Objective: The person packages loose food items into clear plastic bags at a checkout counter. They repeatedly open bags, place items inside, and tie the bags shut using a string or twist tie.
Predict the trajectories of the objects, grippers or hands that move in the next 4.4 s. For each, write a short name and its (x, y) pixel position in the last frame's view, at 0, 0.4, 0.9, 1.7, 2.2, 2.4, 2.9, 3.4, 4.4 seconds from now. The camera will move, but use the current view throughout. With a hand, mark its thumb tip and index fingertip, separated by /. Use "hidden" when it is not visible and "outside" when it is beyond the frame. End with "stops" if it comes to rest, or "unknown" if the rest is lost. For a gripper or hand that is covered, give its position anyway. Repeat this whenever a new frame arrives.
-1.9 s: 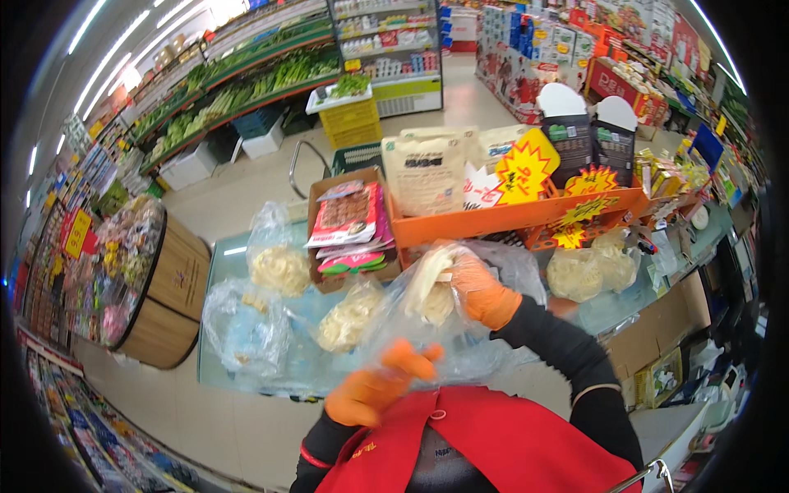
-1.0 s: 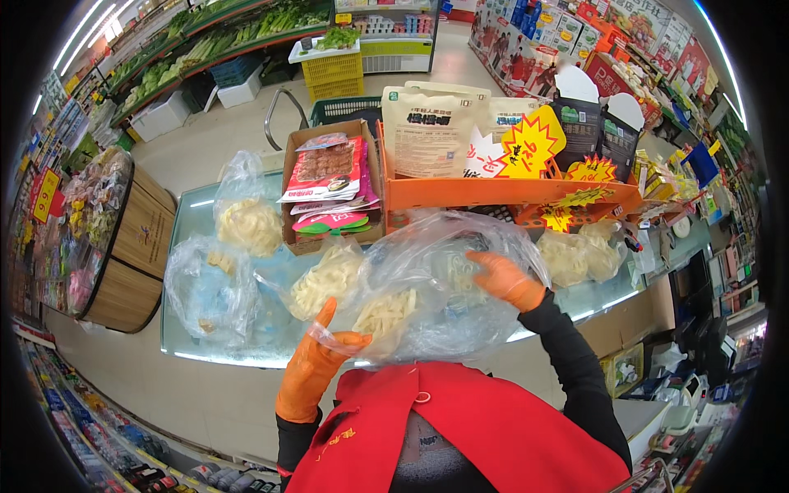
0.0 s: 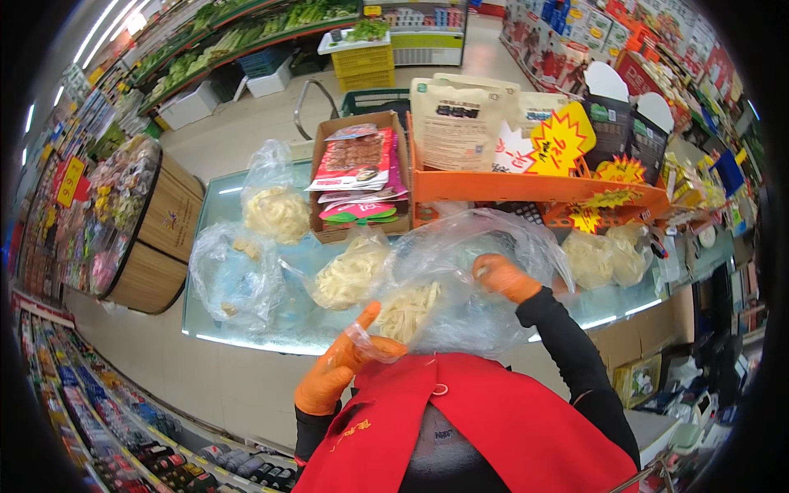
small clear bag of pale food strips: (408, 313) (399, 326) (392, 358) (310, 273) (297, 276) stops
left hand: (348, 369)/(372, 307) (361, 387)/(383, 312) (257, 465)/(336, 432) (259, 326)/(266, 289) (207, 311)/(210, 297) (234, 303)/(236, 287) (548, 317)/(564, 279) (506, 314)/(505, 304) (195, 255)/(184, 240)
right hand: (477, 278)/(475, 275) (431, 332)/(421, 326) (412, 327)/(416, 312) (353, 286)/(350, 275) (632, 286)/(630, 277) (605, 265)/(607, 260) (643, 257)/(608, 206) (552, 232)/(485, 187) (229, 171)/(223, 169)

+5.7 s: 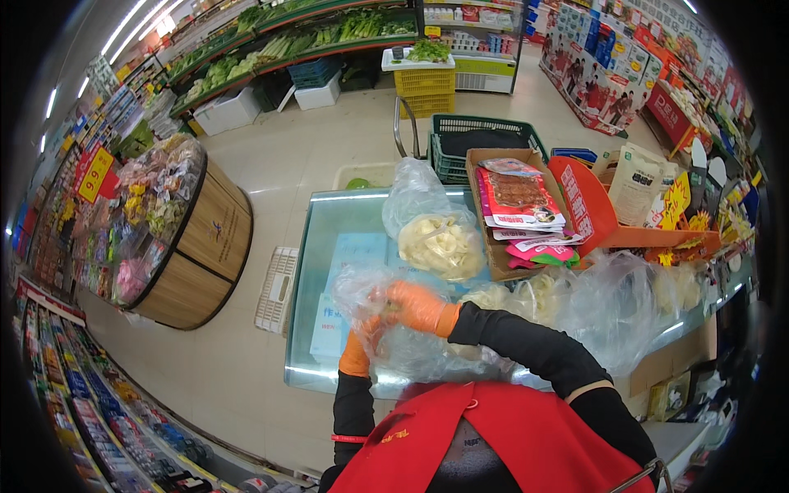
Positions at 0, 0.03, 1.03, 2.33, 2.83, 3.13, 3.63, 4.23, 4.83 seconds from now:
small clear bag of pale food strips: (483, 302) (483, 302) (476, 324) (485, 316) stops
crumpled clear plastic bag: (385, 314) (383, 313) (377, 318) (375, 318) (363, 314) (364, 308) (364, 312) (371, 322) (360, 316)
small tan food scraps: (383, 299) (382, 298) (354, 306) (385, 322) (386, 311) (378, 322) (549, 278) hidden hidden
left hand: (386, 326)/(381, 306) (386, 321)/(382, 303) (354, 310)/(352, 294) (377, 325)/(380, 312) (348, 313)/(370, 291) (359, 310)/(372, 283) (306, 324)/(306, 315) (371, 365)/(358, 343) (391, 357)/(373, 339)
right hand: (388, 313)/(377, 301) (391, 315)/(381, 304) (477, 380)/(474, 371) (386, 324)/(386, 309) (393, 312)/(382, 297) (383, 324)/(372, 310) (546, 295)/(544, 282) (535, 308)/(540, 291) (405, 344)/(395, 335)

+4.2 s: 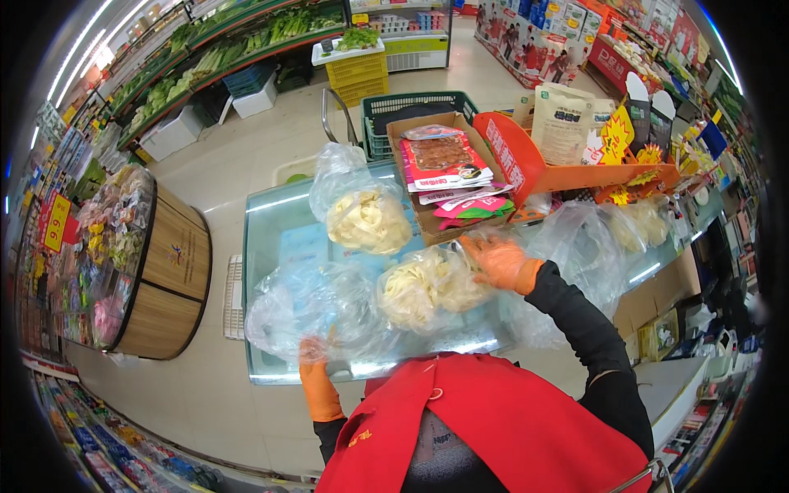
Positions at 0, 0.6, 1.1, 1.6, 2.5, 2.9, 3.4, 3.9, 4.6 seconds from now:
crumpled clear plastic bag: (317, 312) (303, 311) (317, 312) (343, 294) (328, 338) (317, 344) (309, 339) (303, 314) (339, 352)
left hand: (322, 353)/(308, 334) (344, 342)/(323, 328) (307, 338)/(310, 321) (349, 329)/(341, 315) (316, 390)/(319, 379) (343, 386)/(342, 378) (348, 360)/(339, 342) (320, 331)/(324, 319) (309, 335)/(309, 307)
right hand: (476, 267)/(478, 249) (349, 327)/(337, 320) (352, 325)/(350, 321) (367, 353)/(361, 343) (411, 343)/(396, 336) (378, 320)/(374, 312) (368, 292)/(356, 281) (359, 357)/(352, 351) (629, 259)/(629, 247)

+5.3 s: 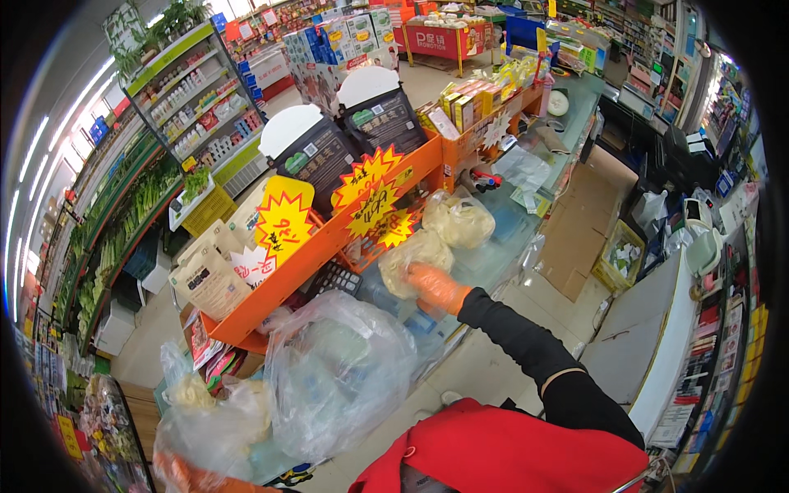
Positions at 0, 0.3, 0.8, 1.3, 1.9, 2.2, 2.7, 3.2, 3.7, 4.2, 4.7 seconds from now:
crumpled clear plastic bag: (207, 438) (270, 396) (370, 325) (559, 239) (594, 254) (623, 257) stops
left hand: (193, 462)/(179, 437) (234, 431)/(212, 392) (430, 336)/(458, 333) (595, 224)/(595, 205) (623, 214)/(627, 207) (614, 189)/(614, 171) (588, 214)/(579, 204) (584, 263)/(574, 261) (549, 361)/(539, 357) (468, 429)/(453, 430) (362, 459)/(360, 459)
right hand: (416, 291)/(403, 279) (432, 271)/(417, 257) (501, 303)/(465, 310) (630, 228)/(627, 220) (637, 211)/(636, 199) (653, 233)/(653, 232) (598, 155)/(590, 157) (585, 210)/(574, 224) (535, 286)/(518, 312) (453, 358)/(447, 371) (363, 349)/(351, 354)

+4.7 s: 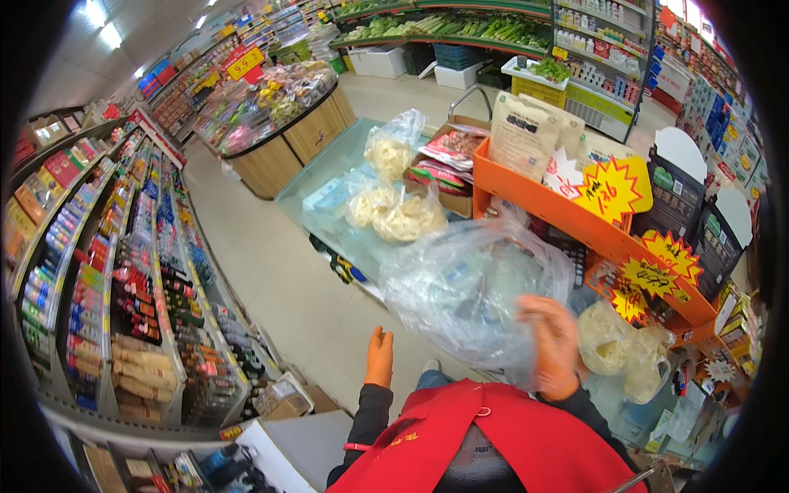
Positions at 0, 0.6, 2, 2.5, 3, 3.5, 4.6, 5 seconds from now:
large clear plastic bag: (475, 290) (472, 269) outside outside hidden outside outside hidden
left hand: (390, 333)/(387, 330) (421, 266)/(414, 246) (576, 492)/(595, 482) outside unknown
right hand: (535, 320)/(525, 310) (533, 323)/(566, 311) outside unknown

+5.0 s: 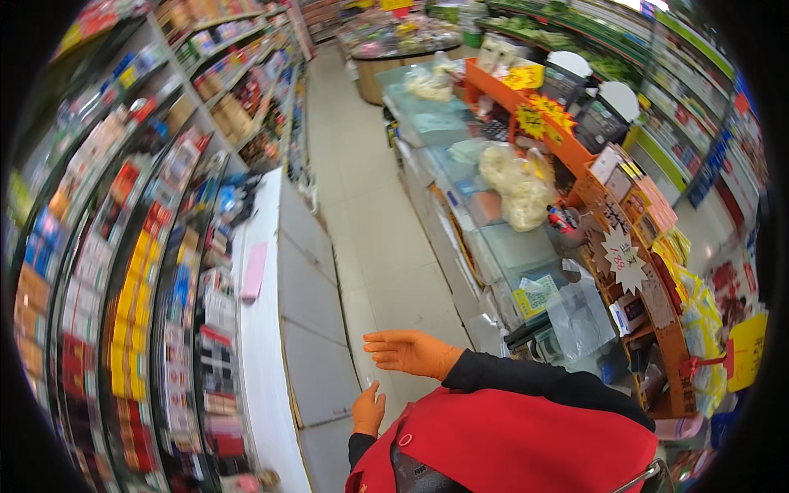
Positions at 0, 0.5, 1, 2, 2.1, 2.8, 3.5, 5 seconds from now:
small clear bag of pale food strips: (528, 197) (528, 197) (543, 198) (503, 203) (504, 201) (512, 203) (509, 210) (508, 171)
small clear bag of pale food strips: (502, 169) (502, 169) (502, 169) (502, 169) (502, 169) (502, 169) (502, 169) (491, 153)
left hand: (383, 396)/(376, 384) (374, 267)/(376, 255) (491, 154)/(504, 135) (521, 198)/(517, 205) (520, 200)/(518, 204) (531, 191)/(539, 206) (521, 203)/(513, 206) (477, 132)/(470, 143)
right hand: (386, 336)/(365, 340) (478, 218)/(478, 207) (521, 199)/(533, 187) (524, 210)/(517, 212) (526, 212)/(517, 211) (491, 236)/(498, 216) (497, 235)/(498, 239) (485, 137)/(485, 139)

